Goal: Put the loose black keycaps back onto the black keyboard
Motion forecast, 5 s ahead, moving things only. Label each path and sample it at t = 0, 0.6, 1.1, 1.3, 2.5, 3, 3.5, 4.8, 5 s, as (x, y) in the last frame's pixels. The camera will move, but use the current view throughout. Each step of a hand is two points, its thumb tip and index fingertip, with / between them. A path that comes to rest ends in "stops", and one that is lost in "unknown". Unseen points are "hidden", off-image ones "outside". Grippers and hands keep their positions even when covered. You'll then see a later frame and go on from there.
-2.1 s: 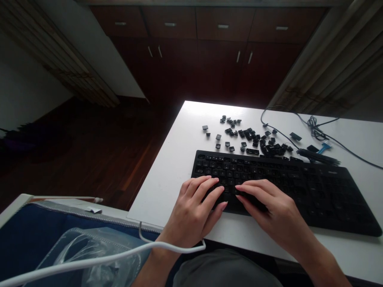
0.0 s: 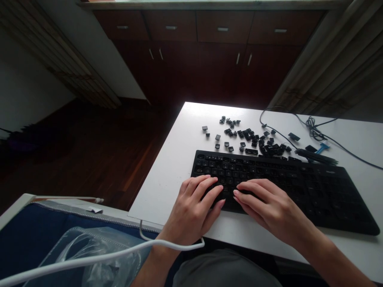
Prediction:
dark cleaning brush: (316, 156) (316, 156) (316, 156) (316, 156) (316, 156) (316, 156) (316, 156) (320, 155) (328, 156)
left hand: (219, 202)/(224, 187) (219, 203)/(224, 188) (219, 201)/(225, 187) (219, 202)/(224, 187) (218, 203)/(224, 188) (219, 203)/(224, 189) (216, 204)/(220, 188) (236, 168)/(239, 157) (251, 142)/(248, 134)
right hand: (243, 201)/(236, 196) (242, 201)/(232, 192) (245, 200)/(234, 191) (243, 201)/(233, 194) (244, 198)/(233, 191) (240, 200)/(234, 196) (221, 159)/(220, 152) (301, 155)/(297, 144) (309, 157)/(301, 150)

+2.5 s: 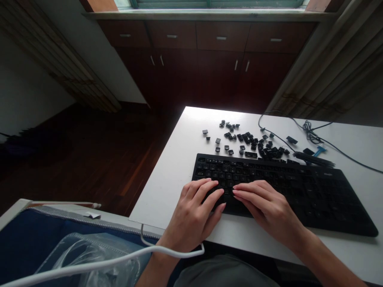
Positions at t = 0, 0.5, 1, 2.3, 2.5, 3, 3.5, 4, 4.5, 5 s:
dark cleaning brush: (314, 159) (314, 159) (314, 159) (317, 157) (324, 159) outside (367, 175) stops
black keycap: hidden hidden hidden hidden hidden hidden hidden hidden (254, 139) (277, 126)
left hand: (219, 205)/(225, 191) (220, 206)/(225, 191) (217, 206)/(222, 191) (237, 171)/(240, 159) (250, 145)/(248, 137) (250, 144)/(251, 136) (247, 140)/(249, 135) (245, 139)/(247, 137) (248, 141)/(249, 138) (248, 141)/(249, 140)
right hand: (245, 200)/(234, 193) (241, 203)/(235, 198) (222, 162)/(221, 155) (299, 158)/(295, 147) (307, 159)/(299, 152) (350, 168)/(343, 163) (288, 151)/(280, 146) (246, 141)/(247, 141) (253, 143)/(250, 139) (279, 125)/(273, 123)

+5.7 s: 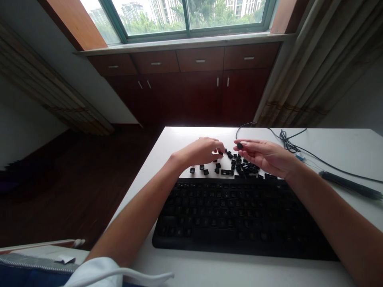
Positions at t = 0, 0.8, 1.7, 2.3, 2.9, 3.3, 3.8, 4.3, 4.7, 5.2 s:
black keycap: (239, 146) (230, 158) (251, 222) (250, 234) (251, 237) (213, 237) (195, 226) (199, 225) (201, 218) (185, 219)
left hand: (221, 156)/(225, 154) (221, 156)/(222, 152) (195, 242)/(199, 222) (189, 240)/(190, 217) (196, 237)/(196, 215) (190, 241)/(191, 221) (184, 241)/(184, 223) (184, 239)/(184, 222) (184, 240)/(184, 222) (176, 236)/(178, 220)
right hand: (243, 145)/(236, 141) (232, 162)/(231, 156) (256, 230)/(252, 217) (258, 244)/(249, 235) (262, 248)/(253, 237) (223, 247)/(211, 242) (205, 234)/(192, 227) (207, 233)/(197, 216) (208, 229)/(200, 214) (186, 224)/(186, 214)

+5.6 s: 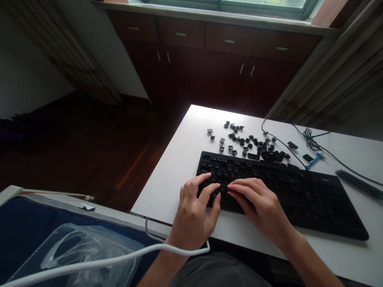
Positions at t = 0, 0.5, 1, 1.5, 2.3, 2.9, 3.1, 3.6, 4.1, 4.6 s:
left hand: (215, 198)/(219, 185) (217, 198)/(220, 187) (214, 196)/(219, 183) (207, 192)/(215, 178) (212, 191)/(215, 177) (228, 144)/(225, 141) (235, 143)/(228, 142) (242, 149)/(245, 148) (246, 150)/(247, 154) (249, 150)/(248, 154)
right hand: (236, 195)/(228, 187) (238, 198)/(230, 191) (237, 169)/(231, 165) (221, 160)/(220, 155) (220, 165)/(219, 156) (285, 165)/(296, 181) (297, 151)/(314, 172) (280, 140)/(283, 145) (279, 146)/(274, 144) (281, 145)/(274, 144)

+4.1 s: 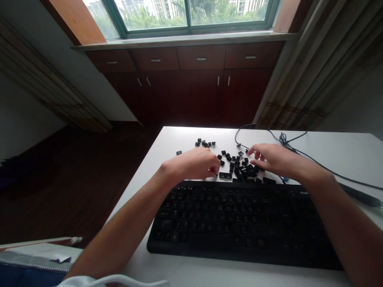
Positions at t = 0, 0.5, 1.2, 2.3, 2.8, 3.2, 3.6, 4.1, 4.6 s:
left hand: (214, 173)/(216, 177) (216, 173)/(217, 177) (237, 178)/(243, 173) (238, 180)/(246, 179) (239, 180)/(243, 178) (233, 167)/(237, 165) (221, 157)/(221, 153) (217, 156)/(221, 153) (220, 159)/(221, 157)
right hand: (251, 161)/(249, 157) (252, 160)/(248, 159) (259, 170)/(252, 165) (248, 164)/(250, 166) (252, 159)/(246, 155) (252, 158)/(247, 156) (252, 162)/(250, 158) stops

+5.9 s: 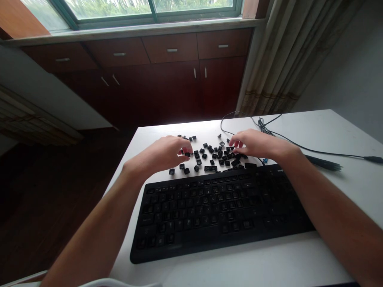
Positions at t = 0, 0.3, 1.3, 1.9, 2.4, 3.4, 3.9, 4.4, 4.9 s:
black keycap: (232, 148) (232, 148) (279, 180) (277, 179) (278, 177) (278, 179) stops
black keycap: (188, 154) (189, 156) (198, 163) (196, 162) stops
left hand: (191, 157)/(191, 154) (191, 160)/(192, 155) (198, 167)/(201, 164) (197, 166)/(200, 163) (196, 165)/(200, 162) (194, 165)/(199, 162) (194, 166)/(200, 163) (193, 166)/(199, 163) (191, 165)/(197, 162)
right hand: (234, 152)/(229, 147) (235, 150)/(230, 149) (286, 188)/(281, 180) (289, 187)/(279, 183) (289, 181)/(279, 173) (287, 187)/(279, 182) (288, 188)/(279, 183) (289, 192)/(281, 186) (285, 189)/(273, 175)

